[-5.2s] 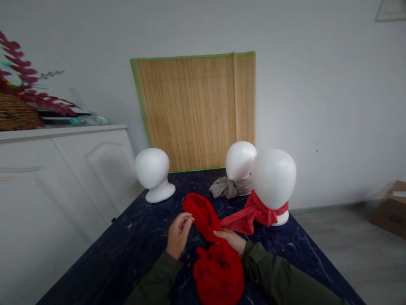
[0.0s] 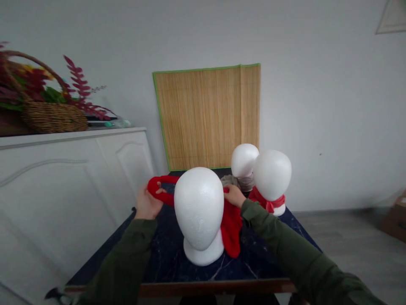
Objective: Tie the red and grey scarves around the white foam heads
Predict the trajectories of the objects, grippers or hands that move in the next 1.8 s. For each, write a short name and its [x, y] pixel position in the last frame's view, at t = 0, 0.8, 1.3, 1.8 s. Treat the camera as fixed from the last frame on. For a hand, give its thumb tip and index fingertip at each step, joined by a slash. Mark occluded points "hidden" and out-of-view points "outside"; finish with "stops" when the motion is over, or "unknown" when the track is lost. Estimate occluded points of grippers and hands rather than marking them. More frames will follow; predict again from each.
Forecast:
deep red scarf: [230, 216] [222, 255] [214, 262] [212, 266]
left hand: [151, 185]/[156, 181] [214, 264]/[215, 254] [219, 264]/[222, 248] [210, 263]/[206, 246]
right hand: [222, 193]/[221, 189] [228, 234]/[221, 230] [225, 259]/[235, 238] [233, 267]/[225, 258]

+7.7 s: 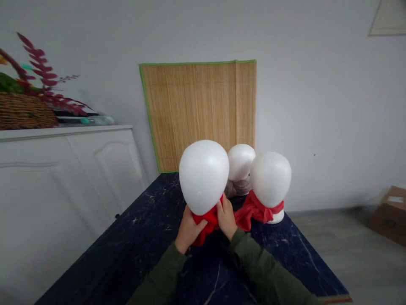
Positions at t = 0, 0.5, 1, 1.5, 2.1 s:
white foam head: [204, 182] [196, 186] stops
deep red scarf: [207, 223] [195, 222] [192, 225] [198, 217] [191, 219]
left hand: [207, 219]/[199, 202] [194, 214]/[193, 200] [184, 215]/[188, 218] [204, 219]/[196, 217] [152, 211]/[146, 211]
right hand: [218, 202]/[218, 192] [204, 206]/[209, 195] [211, 211]/[212, 196] [209, 211]/[212, 196] [220, 207]/[222, 198]

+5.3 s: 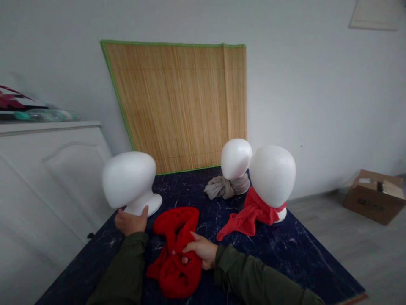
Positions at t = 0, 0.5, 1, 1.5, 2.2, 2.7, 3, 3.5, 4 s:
deep red scarf: [176, 251] [179, 250] [184, 247] [182, 251] [190, 249] [185, 247] [186, 248] [181, 244] [181, 244]
coral red scarf: [252, 214] [252, 214] [252, 214] [252, 214] [252, 214] [252, 214] [252, 214] [263, 215] [264, 209]
right hand: [183, 252]/[178, 243] [186, 255]/[181, 247] [198, 254]/[186, 258] [192, 270]/[174, 273] [198, 241]/[193, 231] [206, 256]/[201, 259] [275, 219]/[270, 220] [282, 198]/[278, 198] [282, 196]/[276, 199]

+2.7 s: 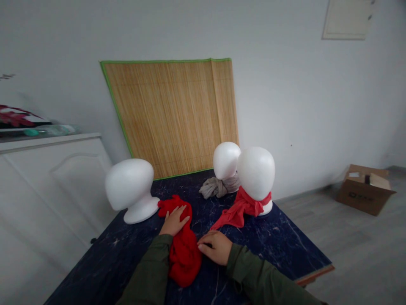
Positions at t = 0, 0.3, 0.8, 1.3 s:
coral red scarf: [239, 209] [239, 209] [246, 207] [246, 203]
left hand: [187, 216]/[186, 206] [191, 229]/[187, 214] [237, 223]/[234, 212] [256, 208]/[254, 202]
right hand: [199, 245]/[195, 248] [258, 210]/[255, 212] [269, 193]/[266, 194] [268, 192]/[264, 195]

